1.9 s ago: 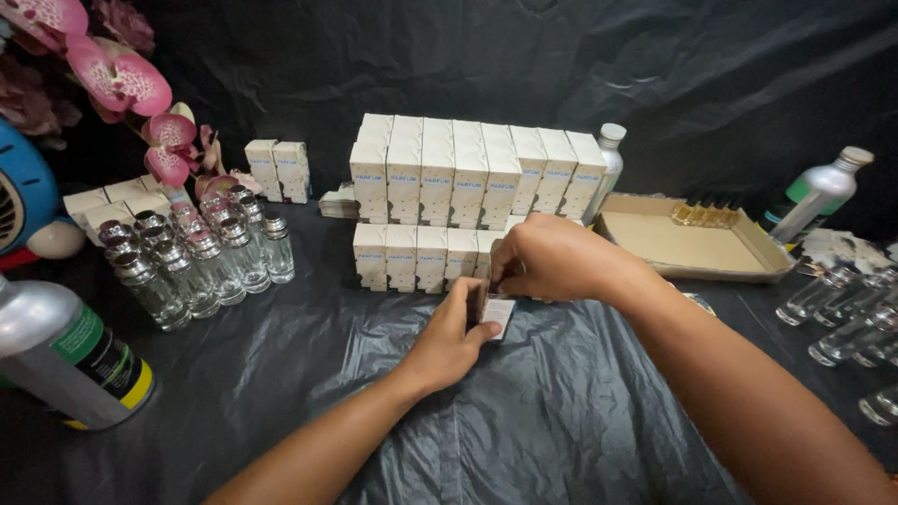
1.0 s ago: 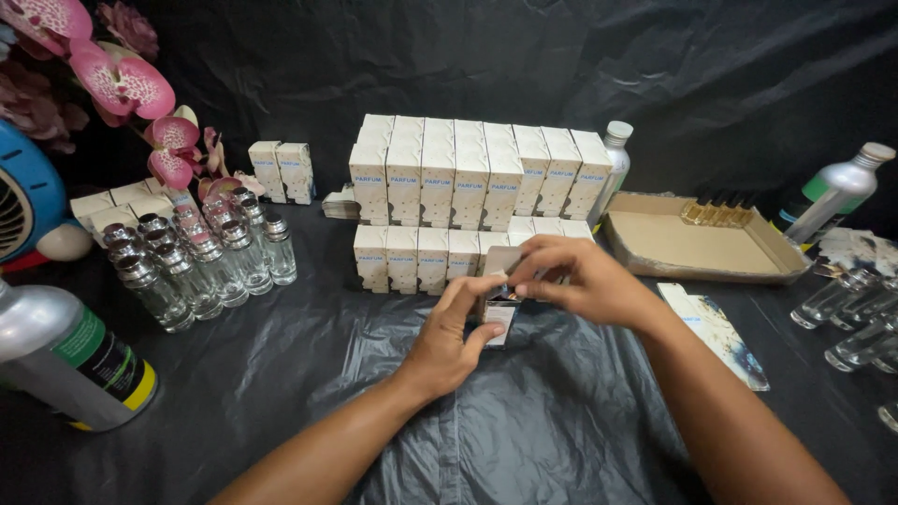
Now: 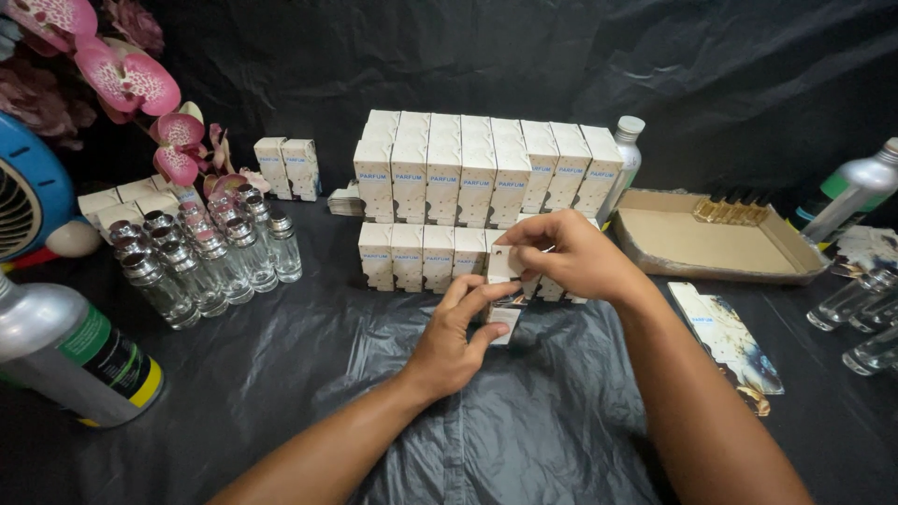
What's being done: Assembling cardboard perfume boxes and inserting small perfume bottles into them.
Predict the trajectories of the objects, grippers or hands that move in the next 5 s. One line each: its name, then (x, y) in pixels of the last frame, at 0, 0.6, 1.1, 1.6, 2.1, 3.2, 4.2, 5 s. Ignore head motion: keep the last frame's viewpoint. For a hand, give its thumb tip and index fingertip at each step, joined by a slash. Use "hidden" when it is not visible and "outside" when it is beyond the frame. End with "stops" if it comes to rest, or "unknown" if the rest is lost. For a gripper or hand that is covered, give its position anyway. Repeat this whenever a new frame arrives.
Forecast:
left hand: (505, 323)/(518, 284) (504, 322)/(514, 282) (504, 321)/(515, 284) (504, 322)/(513, 284) (505, 322)/(515, 285) (505, 323)/(516, 287) (503, 326)/(481, 292) (520, 340)/(488, 293)
right hand: (517, 254)/(502, 249) (502, 253)/(497, 250) (501, 251)/(496, 249) (505, 254)/(496, 249) (507, 251)/(498, 246) (497, 253)/(493, 249) (503, 301)/(506, 292) (528, 330)/(512, 299)

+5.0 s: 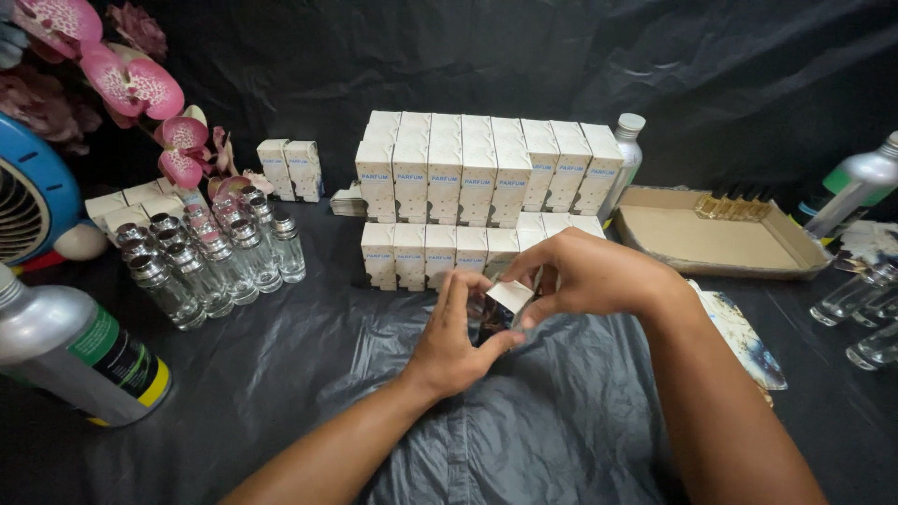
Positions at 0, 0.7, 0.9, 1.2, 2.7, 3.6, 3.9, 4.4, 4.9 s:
white patterned perfume box: (501, 310) (546, 250) (561, 196) (544, 190) (538, 177) stops
white patterned perfume box: (739, 338) (739, 338) (739, 338) (739, 338) (739, 338) (730, 340) (732, 341) (763, 278) (639, 226)
left hand: (521, 335)/(489, 289) (496, 289)/(486, 266) (503, 255)/(500, 226) (523, 195)/(532, 157) (675, 248)/(655, 238) (693, 332)/(700, 324) (688, 335)/(707, 324) (788, 265)/(718, 274) (664, 235)/(639, 222)
right hand: (529, 325)/(513, 294) (565, 250)/(559, 226) (581, 203)/(583, 182) (558, 191)/(553, 164) (680, 223)/(676, 214) (718, 345)/(741, 331) (727, 340)/(747, 327) (762, 287)/(776, 280) (623, 284)/(645, 234)

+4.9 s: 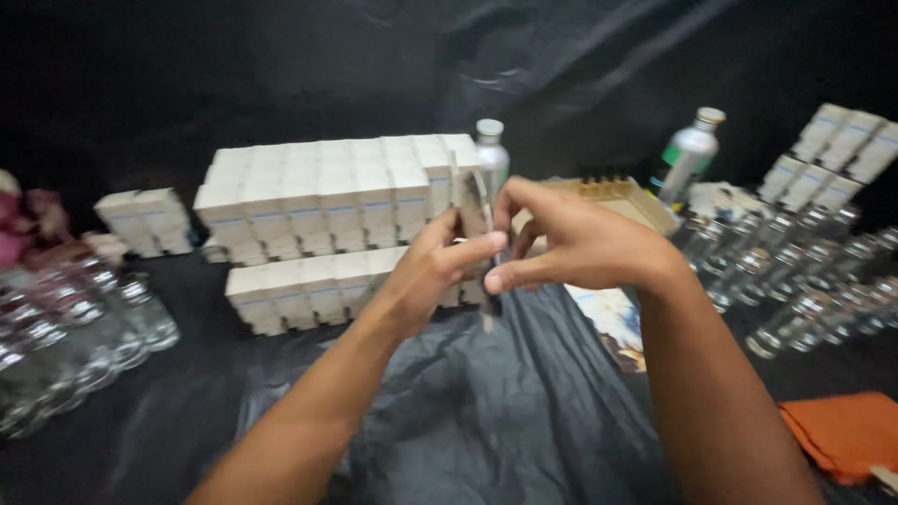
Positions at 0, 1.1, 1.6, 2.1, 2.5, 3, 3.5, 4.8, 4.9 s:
white patterned perfume box: (477, 236) (363, 270) stops
left hand: (514, 237)/(501, 225) (392, 241)/(389, 231) (379, 237)/(379, 224) (389, 241)/(387, 228) (380, 239)/(384, 229) (371, 235)/(373, 219) (393, 246)/(385, 239) (375, 239)/(381, 241) (370, 236)/(369, 238)
right hand: (490, 288)/(505, 236) (402, 277)/(411, 219) (399, 297)/(403, 240) (402, 256)/(417, 207) (402, 267)/(413, 217) (398, 295)/(399, 240) (408, 268)/(415, 218) (389, 279)/(397, 269) (391, 293)/(405, 278)

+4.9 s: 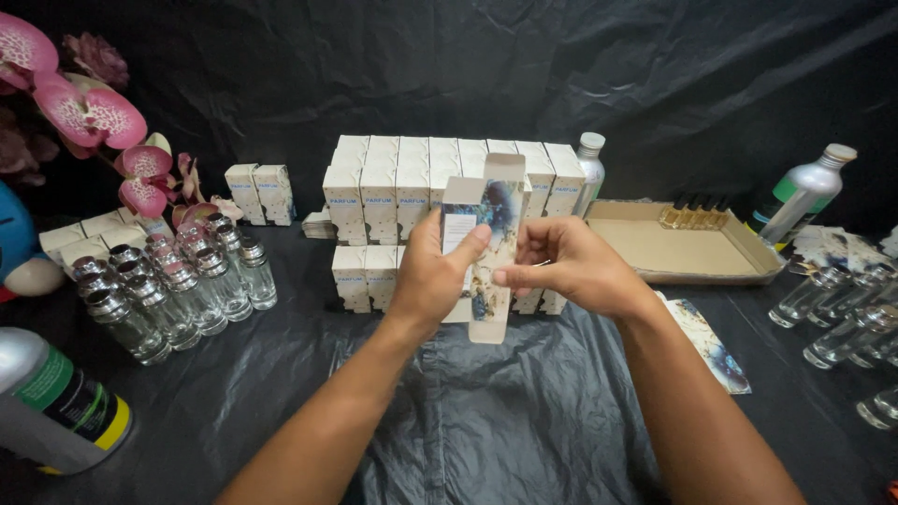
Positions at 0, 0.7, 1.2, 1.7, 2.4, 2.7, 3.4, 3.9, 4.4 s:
white patterned perfume box: (484, 250) (487, 252) (483, 250) (484, 251) (504, 266) (513, 303) stops
left hand: (488, 225)/(485, 226) (491, 229)/(493, 232) (483, 227)/(486, 230) (487, 229)/(489, 231) (520, 281)/(502, 246) (521, 330)/(511, 272) (529, 335)/(514, 278) (532, 334)/(515, 276) (536, 338)/(518, 278)
right hand: (497, 282)/(510, 269) (501, 277)/(513, 267) (496, 290)/(507, 283) (497, 280)/(506, 269) (527, 229)/(519, 228) (540, 198)/(517, 223) (525, 243)/(513, 238) stops

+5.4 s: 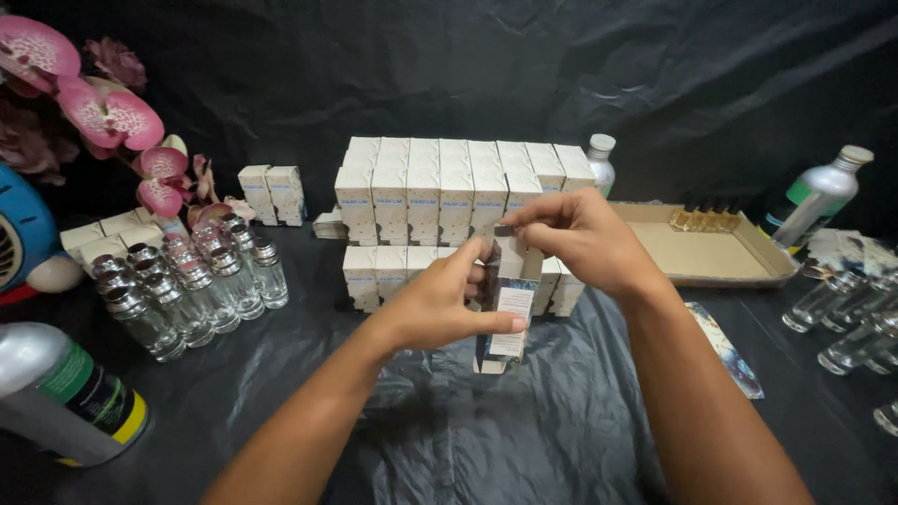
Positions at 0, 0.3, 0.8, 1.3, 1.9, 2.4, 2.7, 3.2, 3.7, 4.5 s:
white patterned perfume box: (508, 300) (490, 294) (493, 298) (494, 298) (494, 294) (489, 286) (487, 289) (478, 292) (473, 274) (518, 276)
left hand: (528, 325)/(508, 269) (498, 319)/(478, 274) (503, 326)/(484, 282) (504, 324)/(486, 273) (503, 326)/(482, 243) (498, 310)/(482, 234) (498, 309)/(493, 256) (484, 298)/(454, 235) (473, 265)/(436, 235) (520, 311)/(510, 264)
right hand: (516, 234)/(499, 229) (480, 228)/(477, 224) (483, 235)/(482, 233) (485, 234)/(484, 235) (500, 222)/(491, 207) (497, 249)/(493, 226) (507, 223)/(489, 207) (492, 247)/(487, 239) (487, 302)/(477, 232) (536, 296)/(524, 203)

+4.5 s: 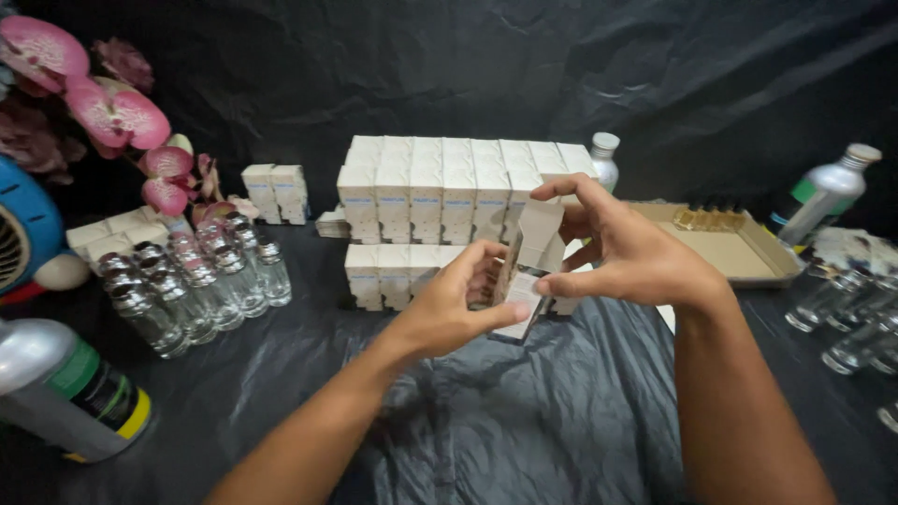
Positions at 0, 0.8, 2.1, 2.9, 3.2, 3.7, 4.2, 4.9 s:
white patterned perfume box: (526, 276) (669, 277) (642, 307) (490, 332) (489, 336) (491, 316) (493, 326) (493, 330)
small amber perfume bottle with black cap: (683, 217) (710, 212) (707, 154) (493, 304) hidden hidden hidden hidden
left hand: (528, 312)/(517, 264) (674, 291)/(662, 263) (643, 330)/(631, 299) (502, 339)/(479, 306) (499, 347)/(480, 312) (495, 341)/(472, 290) (497, 345)/(505, 303) (497, 345)/(506, 306)
right hand: (544, 297)/(532, 202) (718, 206)/(710, 199) (726, 140)/(727, 128) (497, 299)/(495, 290) (482, 315)/(492, 311) (515, 289)/(516, 276) (520, 302)/(522, 255) (484, 262)/(484, 266)

